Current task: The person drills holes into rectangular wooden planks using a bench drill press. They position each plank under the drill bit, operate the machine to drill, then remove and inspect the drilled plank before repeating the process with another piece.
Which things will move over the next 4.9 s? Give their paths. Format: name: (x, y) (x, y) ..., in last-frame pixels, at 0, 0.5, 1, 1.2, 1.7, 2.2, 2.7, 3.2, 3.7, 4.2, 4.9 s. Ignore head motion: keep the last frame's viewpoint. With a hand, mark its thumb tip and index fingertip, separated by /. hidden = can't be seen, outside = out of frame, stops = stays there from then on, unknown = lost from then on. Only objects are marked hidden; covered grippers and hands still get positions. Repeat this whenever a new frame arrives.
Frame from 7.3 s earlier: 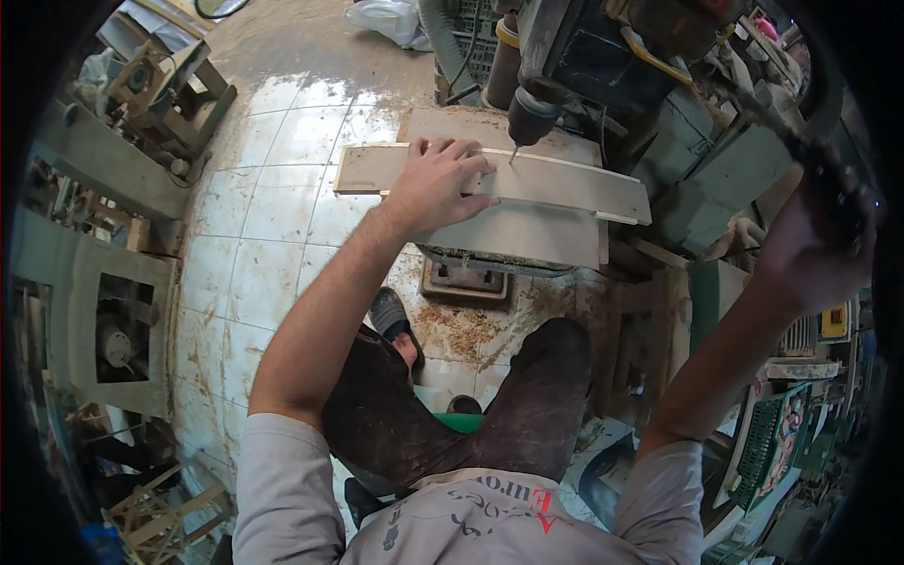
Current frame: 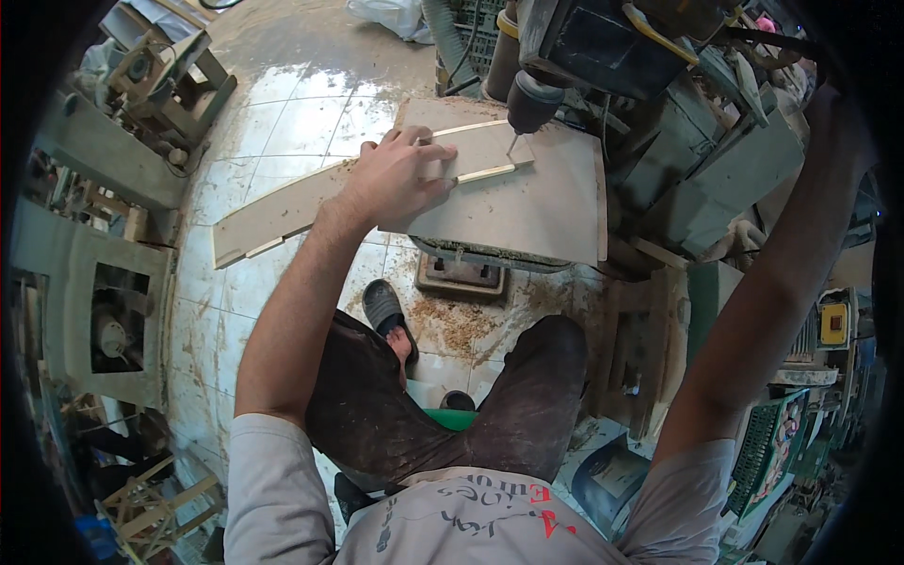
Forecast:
wooden drilling jig with raised edge strips: (360, 186) (356, 187) (359, 187) (360, 185) (359, 186) (581, 268) (557, 370) (542, 415) (524, 447) (505, 456) (408, 338)
rectangular wooden plank: hidden hidden hidden hidden hidden (602, 262) (567, 376) (552, 419) (533, 450) (519, 459) (705, 411)
drill press feed lever with black grip: hidden (828, 139) (735, 200) (787, 190) hidden hidden hidden hidden hidden hidden hidden
left hand: (442, 187)/(444, 153) (444, 186)/(443, 153) (440, 187)/(441, 152) (444, 187)/(446, 154) (440, 202)/(446, 170) (509, 311)/(530, 255) (526, 382)/(550, 321) (513, 428)/(533, 361) (510, 464)/(544, 378) (491, 469)/(522, 416) (392, 334)/(342, 253)

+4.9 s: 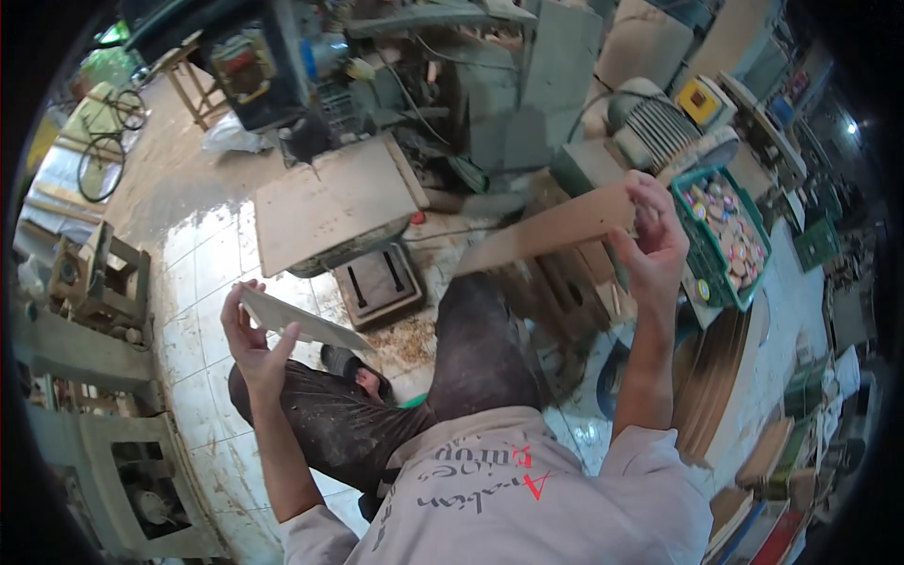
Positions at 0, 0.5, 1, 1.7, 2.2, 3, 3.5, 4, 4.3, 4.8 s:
wooden drilling jig with raised edge strips: (304, 322) (321, 322) (320, 322) (319, 323) (323, 329) (324, 338) (323, 333) (330, 313) (340, 308) (324, 315)
rectangular wooden plank: (551, 230) (571, 305) (542, 346) (521, 344) (516, 347) (506, 343) (512, 333) (551, 322) stops
rectangular wooden plank: (749, 381) (749, 381) (749, 381) (749, 381) (749, 381) (749, 381) (749, 381) (749, 381) (748, 375) (765, 370)
left hand: (294, 326)/(237, 284) (286, 314)/(240, 283) (279, 306)/(237, 280) (279, 303)/(241, 278) (278, 301)/(244, 277) (272, 311)/(239, 287) (270, 309)/(236, 287) (269, 284)/(239, 255) (271, 287)/(237, 256) (268, 293)/(229, 262)
right hand: (606, 234)/(622, 192) (590, 321)/(609, 308) (548, 396)/(567, 386) (533, 405)/(543, 390) (519, 412)/(546, 392) (522, 399)/(537, 393) (527, 393)/(545, 377) (605, 367)/(610, 352) (729, 377)/(748, 372) (758, 383)/(763, 373)

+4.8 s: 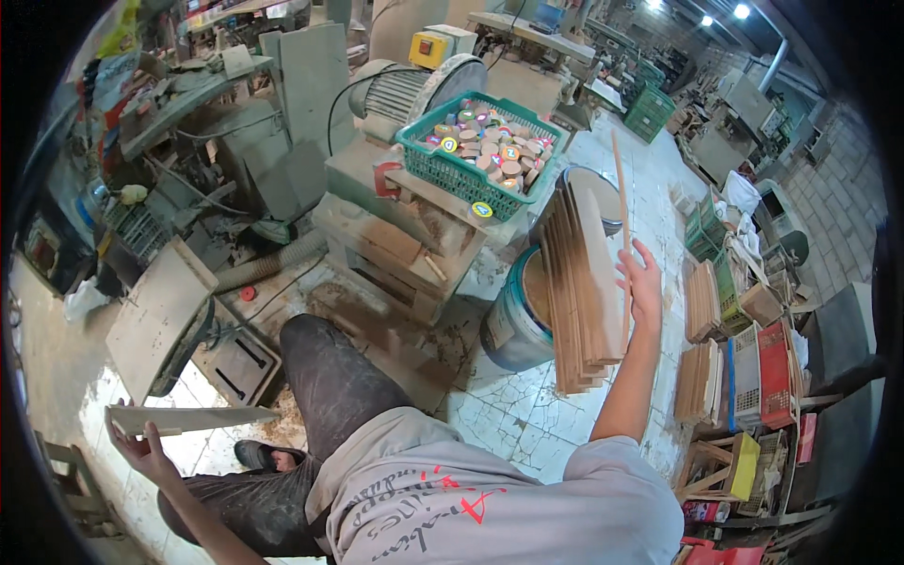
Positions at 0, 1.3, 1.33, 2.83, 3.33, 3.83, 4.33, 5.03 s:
wooden drilling jig with raised edge strips: (191, 418) (127, 395) (127, 395) (144, 412) (144, 413) (147, 412) (153, 414) (121, 402)
rectangular wooden plank: (624, 240) (131, 347) (128, 351) (137, 394) (132, 402) (136, 403) (144, 406) (135, 395)
left hand: (142, 419)/(107, 407) (63, 382)/(67, 337) (64, 384)/(69, 340) (67, 387)/(79, 360) (68, 392)/(78, 365) (71, 393)/(82, 366) (71, 395)/(81, 372) (77, 394)/(85, 360)
right hand: (623, 256)/(627, 244) (221, 398)/(194, 359) (210, 402)/(184, 364) (136, 403)/(123, 376) (148, 414)/(133, 387) (155, 414)/(140, 388) (172, 421)/(161, 390) (214, 428)/(187, 390)

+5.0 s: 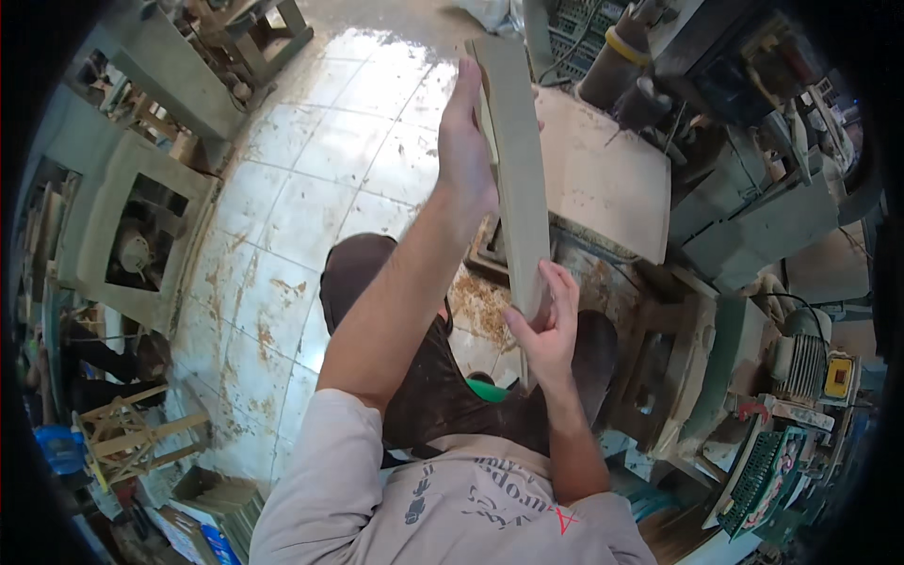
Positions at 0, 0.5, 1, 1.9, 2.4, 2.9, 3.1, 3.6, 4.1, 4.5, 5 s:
wooden drilling jig with raised edge strips: (490, 162) hidden hidden (443, 311) (503, 209) (476, 257) (460, 261) (428, 267) (405, 271) (421, 298) (403, 292)
rectangular wooden plank: (521, 198) (546, 203) (491, 308) (428, 356) (458, 270) (452, 292) (455, 306) (442, 292) (423, 255) (431, 278) (411, 263)
left hand: (458, 66)/(519, 73) (461, 80)/(563, 63) (415, 239)/(439, 200) (142, 255)/(199, 162) (515, 357)/(539, 257) (379, 196)/(382, 144) (365, 198)/(373, 153) (340, 199)/(371, 155) (383, 210)/(390, 194) (395, 219)/(400, 197) (398, 223)/(391, 193)
right hand: (505, 312)/(543, 264) (511, 343)/(572, 290) (517, 389)/(573, 359) (552, 408)/(557, 385) (551, 389)/(543, 365) (563, 415)/(549, 389) (548, 426)/(534, 396) (557, 405)/(535, 380) (516, 420)/(561, 364) (538, 405)/(541, 367) (533, 404)/(537, 367)

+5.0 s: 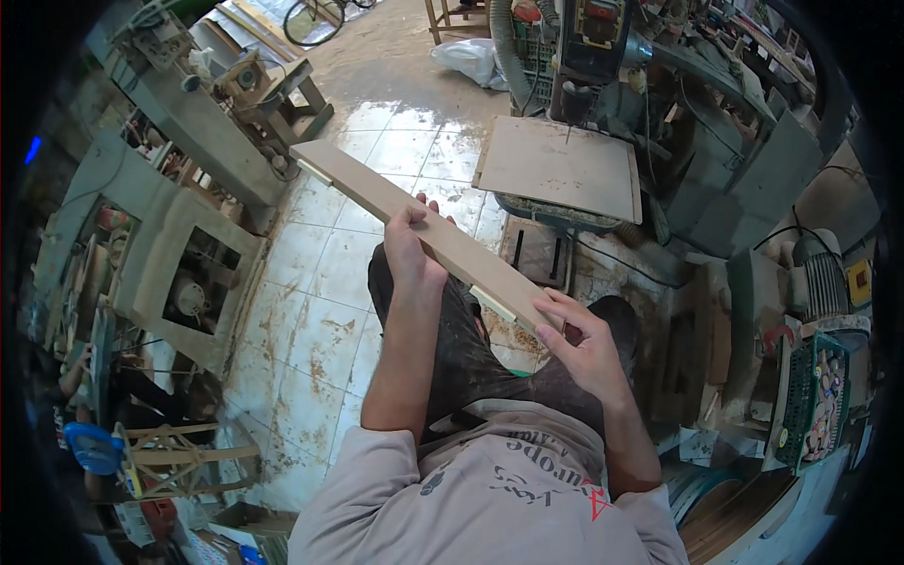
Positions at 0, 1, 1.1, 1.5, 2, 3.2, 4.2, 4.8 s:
wooden drilling jig with raised edge strips: (428, 254) (447, 277) (442, 278) (432, 265) (417, 243) (407, 248) (463, 195) (467, 200)
rectangular wooden plank: (431, 233) (458, 251) (454, 247) (436, 250) (407, 275) hidden hidden hidden
left hand: (420, 211)/(415, 198) (407, 209)/(425, 190) (388, 200)/(417, 185) (363, 195)/(394, 178) (318, 218)/(330, 177) (357, 208)/(365, 193) (418, 184)/(427, 179) (448, 199)/(457, 195)
right hand: (540, 333)/(539, 304) (522, 348)/(552, 301) (521, 345)/(555, 305) (520, 348)/(560, 308) (521, 361)/(527, 334) (531, 226)/(538, 201) (581, 233)/(567, 235) (559, 237)/(542, 234)

